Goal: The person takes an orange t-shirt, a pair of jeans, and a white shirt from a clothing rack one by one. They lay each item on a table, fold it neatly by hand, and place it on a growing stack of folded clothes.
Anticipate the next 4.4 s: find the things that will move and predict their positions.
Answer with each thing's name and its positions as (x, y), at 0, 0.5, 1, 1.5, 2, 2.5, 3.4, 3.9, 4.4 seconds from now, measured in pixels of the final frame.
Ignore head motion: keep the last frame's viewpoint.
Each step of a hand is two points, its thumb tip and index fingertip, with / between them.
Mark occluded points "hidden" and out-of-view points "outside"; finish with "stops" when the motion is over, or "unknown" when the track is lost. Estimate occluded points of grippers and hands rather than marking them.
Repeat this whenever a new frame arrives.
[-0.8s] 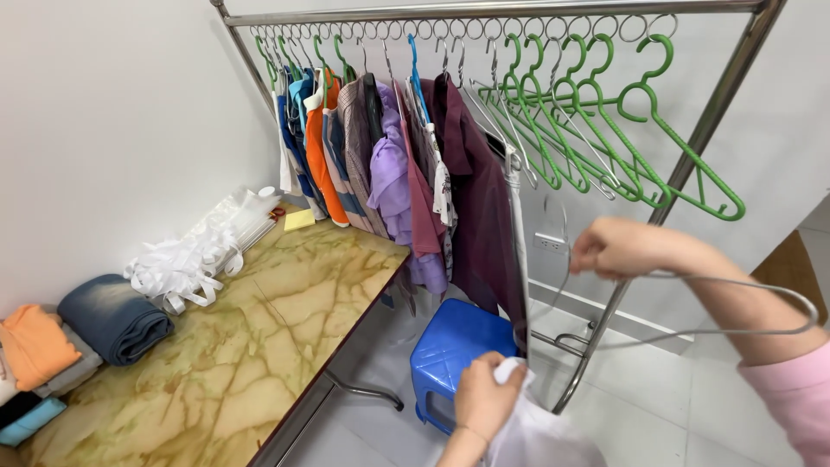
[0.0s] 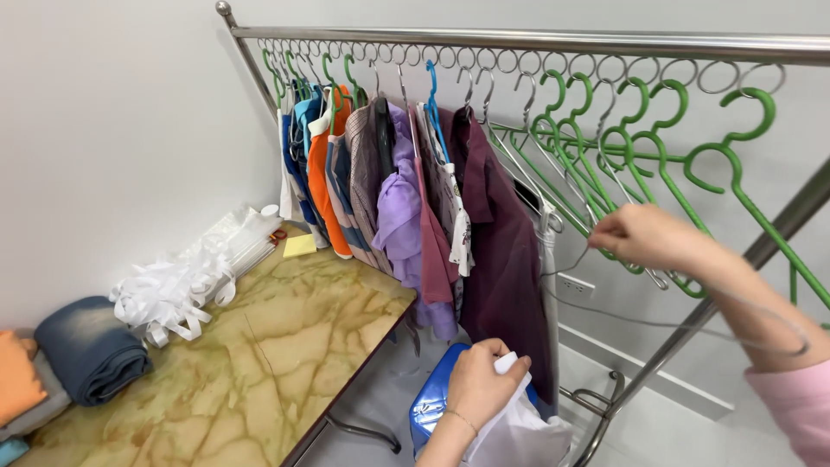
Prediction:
white collared shirt: (521, 431) (507, 389) (495, 374) (456, 403) outside outside outside outside outside
gray wire hanger: (668, 296) (614, 205) (547, 177) hidden hidden hidden hidden hidden hidden
left hand: (527, 359)/(510, 373) (513, 308)/(496, 324) (490, 308)/(476, 328) (412, 330)/(411, 345) outside outside outside outside outside
right hand: (591, 240)/(592, 249) (564, 163)/(568, 171) (510, 123)/(518, 124) (502, 175)/(505, 147) outside outside outside (383, 356)/(374, 355) (246, 217)/(257, 222)

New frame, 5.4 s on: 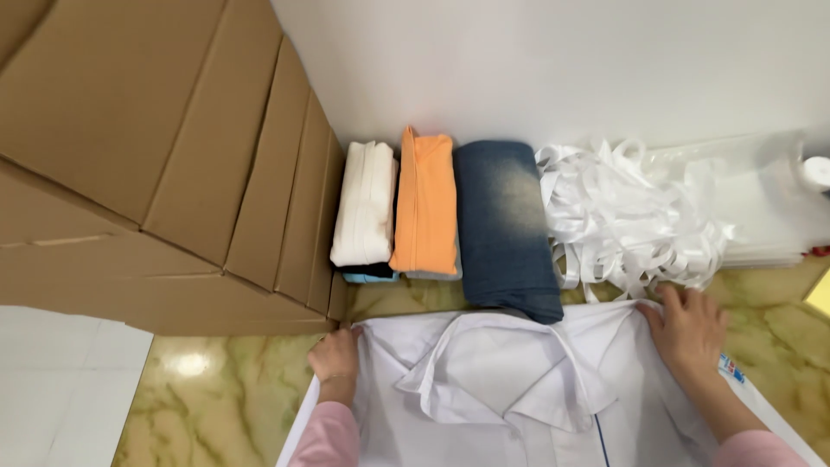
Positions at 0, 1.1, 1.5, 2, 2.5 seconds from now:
white collared shirt: (519, 428) (517, 452) (515, 433) (524, 448) (522, 447)
left hand: (362, 334)/(348, 341) (497, 324)/(462, 326) (474, 315)/(476, 320) outside/(309, 451) outside
right hand: (644, 310)/(663, 296) (533, 364)/(526, 340) (529, 343)/(514, 323) (529, 437)/(521, 405) (541, 433)/(526, 408)

